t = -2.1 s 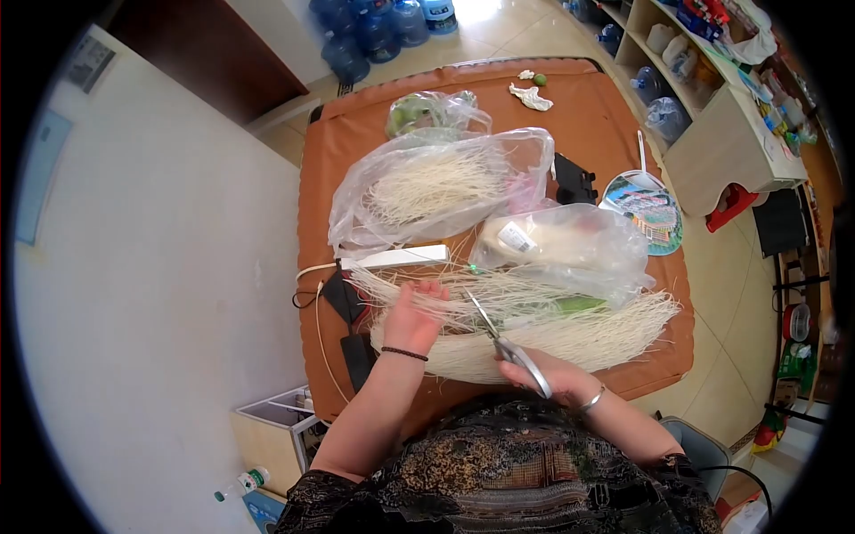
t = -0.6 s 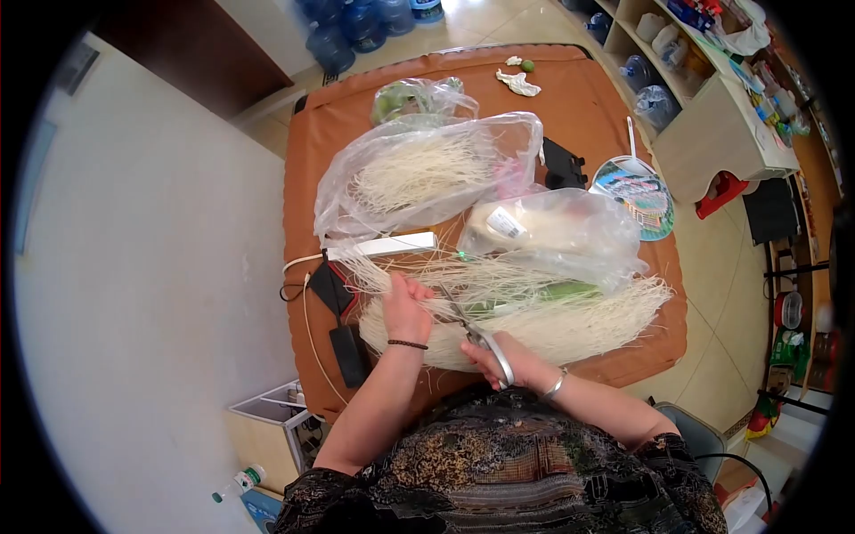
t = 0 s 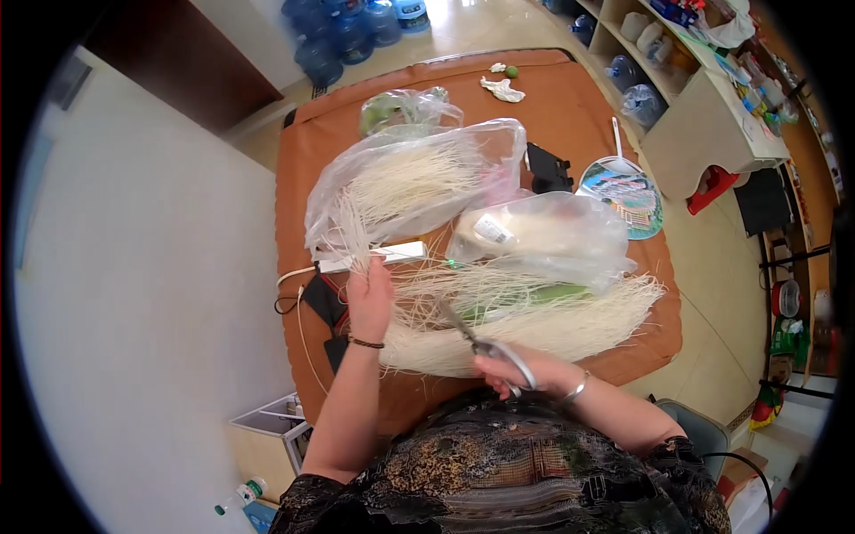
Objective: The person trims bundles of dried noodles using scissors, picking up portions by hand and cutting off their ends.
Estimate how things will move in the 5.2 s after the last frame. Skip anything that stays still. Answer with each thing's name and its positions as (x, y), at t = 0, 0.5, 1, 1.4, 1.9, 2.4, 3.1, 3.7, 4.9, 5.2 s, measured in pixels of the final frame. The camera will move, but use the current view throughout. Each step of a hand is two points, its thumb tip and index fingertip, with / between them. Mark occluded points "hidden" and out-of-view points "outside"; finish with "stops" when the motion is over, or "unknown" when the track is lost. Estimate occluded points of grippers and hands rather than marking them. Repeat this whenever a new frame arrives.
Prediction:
silver metal scissors: (481, 346) (582, 304) (557, 317) (544, 324) (546, 317) (529, 329) (477, 341) (540, 351) (513, 344) (520, 341)
handful of dried white noodles: (358, 254) (482, 285) (404, 258) (425, 208) (418, 173) hidden hidden hidden hidden hidden
left hand: (376, 260)/(386, 263) (498, 309)/(483, 297) (417, 270)/(429, 273) (429, 228)/(422, 225) (413, 190)/(408, 154) (415, 267)/(418, 261) (425, 320)/(427, 317) (475, 296)/(470, 292) (435, 286)/(436, 281) (436, 177)/(443, 159)
right hand: (474, 360)/(489, 374) (569, 313)/(560, 331) (542, 333)/(548, 348) (531, 339)/(539, 355) (532, 336)/(538, 351) (524, 347)/(531, 359) (474, 346)/(484, 373) (543, 369)/(539, 385) (510, 356)/(522, 377) (520, 353)/(524, 373)

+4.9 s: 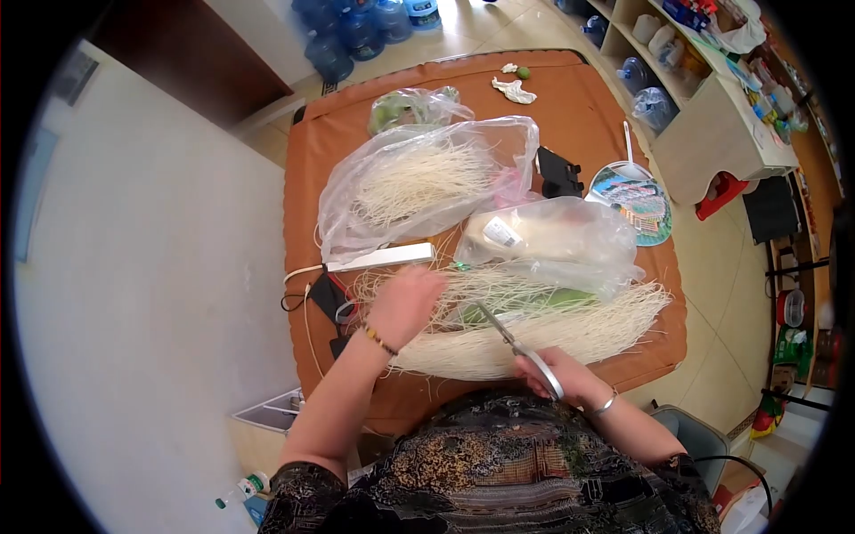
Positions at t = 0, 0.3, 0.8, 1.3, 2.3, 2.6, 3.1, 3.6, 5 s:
silver metal scissors: (518, 350) (526, 347) (571, 329) (552, 340) (513, 361) (453, 351) (427, 335) (428, 345) (389, 320)
thin bunch of looped dried noodles: hidden hidden (398, 284) (397, 286) (391, 283) (382, 289) (371, 298) (374, 297) (355, 301)
left hand: (442, 290)/(444, 284) (446, 179)/(454, 162) (474, 284)/(477, 281) (362, 276)/(359, 277) (372, 289)/(368, 276) (367, 293)/(363, 271) (359, 305)/(338, 268) (367, 301)/(348, 273) (361, 299)/(379, 270)
right hand: (515, 361)/(526, 383) (525, 359)/(529, 379) (567, 341)/(555, 358) (550, 351)/(543, 367) (514, 385)/(519, 378) (445, 382)/(463, 364) (422, 352)/(437, 361) (426, 362)/(447, 379) (404, 348)/(404, 357)

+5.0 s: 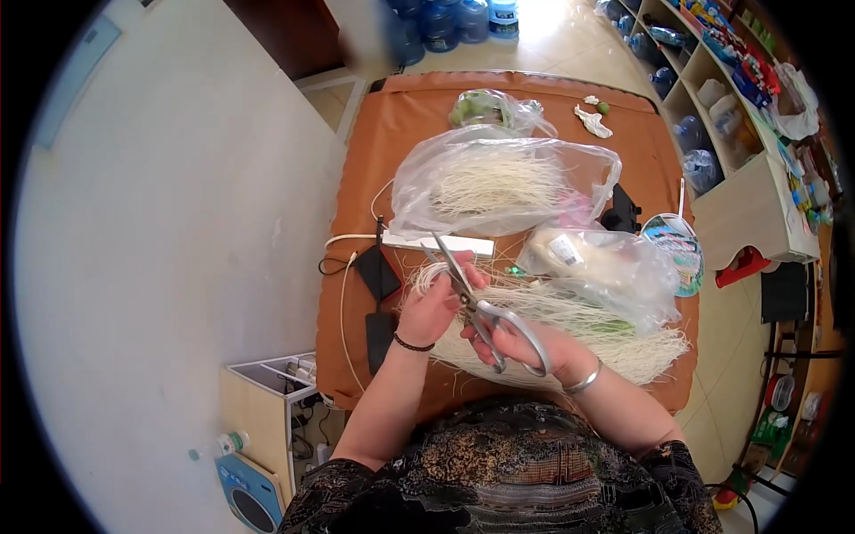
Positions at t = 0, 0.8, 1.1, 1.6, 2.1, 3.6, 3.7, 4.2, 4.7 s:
silver metal scissors: (474, 304) (478, 304) (488, 318) (525, 352) (522, 338) (510, 336) (511, 337) (529, 342) (512, 340)
thin bunch of looped dried noodles: (452, 278) (461, 287) (456, 285) (435, 281) (439, 287) (438, 301) (438, 300) (426, 292) (425, 287)
left hand: (446, 278)/(467, 254) (462, 291)/(475, 282) (461, 287)/(473, 283) (409, 257)/(421, 266) (404, 263)/(421, 274) (397, 285)/(413, 292) (396, 285)/(412, 291) (389, 282)/(397, 289) (388, 274)/(388, 286)
right hand: (494, 334)/(471, 344) (482, 309)/(486, 345) (486, 331)/(498, 356) (539, 368)/(521, 379) (534, 345)/(507, 370) (496, 344)/(496, 368) (497, 346)/(496, 369) (531, 350)/(518, 375) (526, 338)/(501, 377)

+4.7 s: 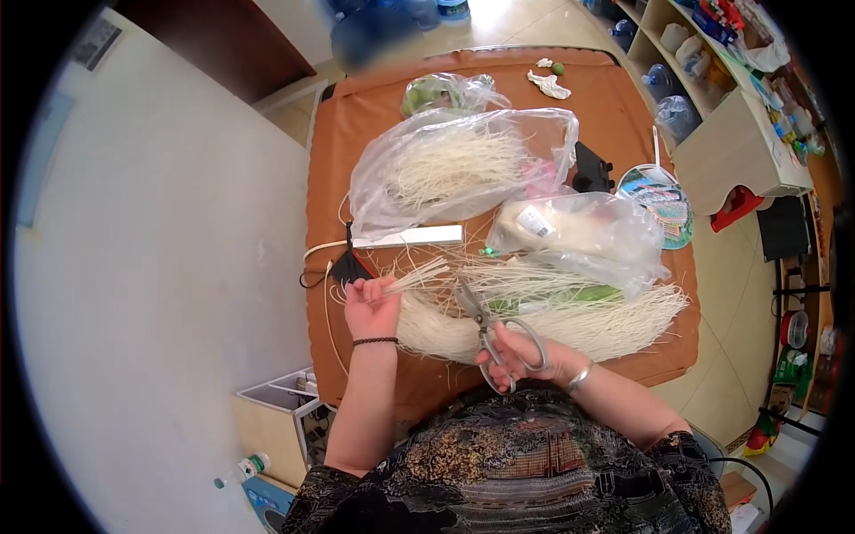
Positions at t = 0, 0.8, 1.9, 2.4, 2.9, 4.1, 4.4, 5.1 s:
silver metal scissors: (486, 326) (484, 316) (553, 325) (599, 320) (590, 330) (549, 330) (560, 342) (561, 349)
thin bunch of looped dried noodles: (394, 286) (393, 295) (444, 161) hidden hidden hidden hidden hidden
bunch of long dried noodle strands: hidden hidden hidden (534, 276) (530, 275) (545, 260) (535, 254) (530, 257)
left hand: (356, 279)/(357, 291) (350, 285)/(359, 293) (435, 180)/(439, 162) (527, 282)/(521, 263) (508, 277)/(505, 263) (517, 279)/(516, 282) (507, 269)/(509, 273) (498, 264)/(502, 270)
right hand: (499, 321)/(483, 365) (478, 319)/(490, 350) (548, 337)/(551, 360) (596, 333)/(586, 355) (588, 343)/(583, 364) (540, 350)/(539, 347) (553, 360)/(551, 365) (554, 374)/(551, 366)

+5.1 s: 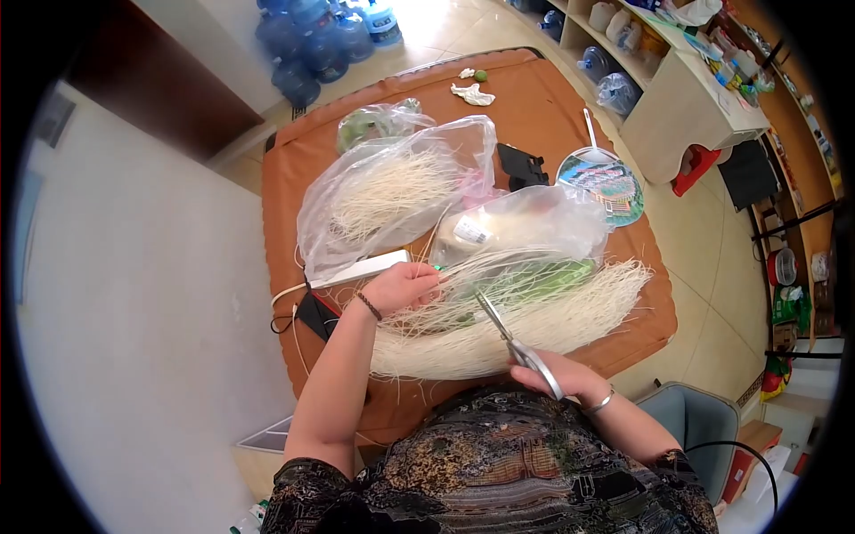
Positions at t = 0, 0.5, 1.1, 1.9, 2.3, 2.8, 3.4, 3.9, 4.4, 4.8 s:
silver metal scissors: (516, 348) (508, 340) (495, 332) (484, 331) (487, 336) (484, 326) (496, 346) (483, 341) (486, 337) (571, 317)
bunch of long dried noodle strands: (468, 266) (473, 267) (478, 275) (483, 288) (477, 293) (472, 291) (301, 250) (356, 280) (389, 291) (498, 275)
left hand: (438, 279)/(444, 284) (447, 281)/(450, 286) (456, 290)/(458, 301) (462, 303)/(465, 315) (455, 305)/(453, 315) (451, 308)/(447, 309) (286, 189)/(310, 199) (292, 232)/(312, 238) (342, 239)/(360, 249) (506, 287)/(491, 275)
right hand: (510, 374)/(511, 367) (503, 366)/(505, 364) (481, 362)/(491, 342) (469, 341)/(484, 361) (474, 348)/(492, 366) (474, 338)/(487, 359) (492, 361)/(508, 372) (485, 362)/(483, 370) (479, 354)/(497, 374) (567, 330)/(556, 348)

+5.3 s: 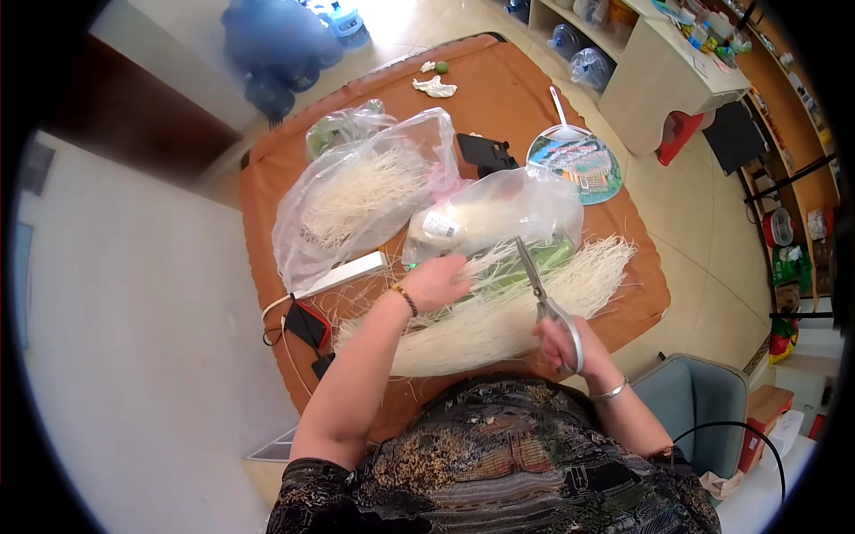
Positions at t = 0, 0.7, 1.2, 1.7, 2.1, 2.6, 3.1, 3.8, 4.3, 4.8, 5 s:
silver metal scissors: (546, 306) (551, 298) (516, 321) (522, 314) (513, 310) (509, 315) (392, 237) (431, 245) (449, 265) (469, 271) (467, 256)
bunch of long dried noodle strands: (476, 268) (348, 267) (380, 178) (353, 126) (355, 182) (300, 155) (288, 174) (350, 185) (379, 134) (342, 188) (352, 189)
left hand: (469, 287)/(463, 274) (345, 222)/(362, 234) (377, 193)/(379, 201) (358, 157)/(366, 152) (343, 189)/(340, 187) (324, 169)/(334, 165) (270, 196)/(311, 186) (347, 192)/(345, 191) (375, 151)/(370, 143) (320, 210)/(319, 188) (326, 227)/(330, 197)
right hand: (542, 320)/(538, 337) (545, 309)/(543, 330) (509, 335)/(525, 351) (514, 324)/(528, 343) (505, 322)/(517, 339) (502, 328)/(516, 341) (394, 259)/(416, 260) (447, 261)/(464, 246) (458, 281)/(475, 264) (479, 287)/(498, 274) (471, 274)/(489, 264)

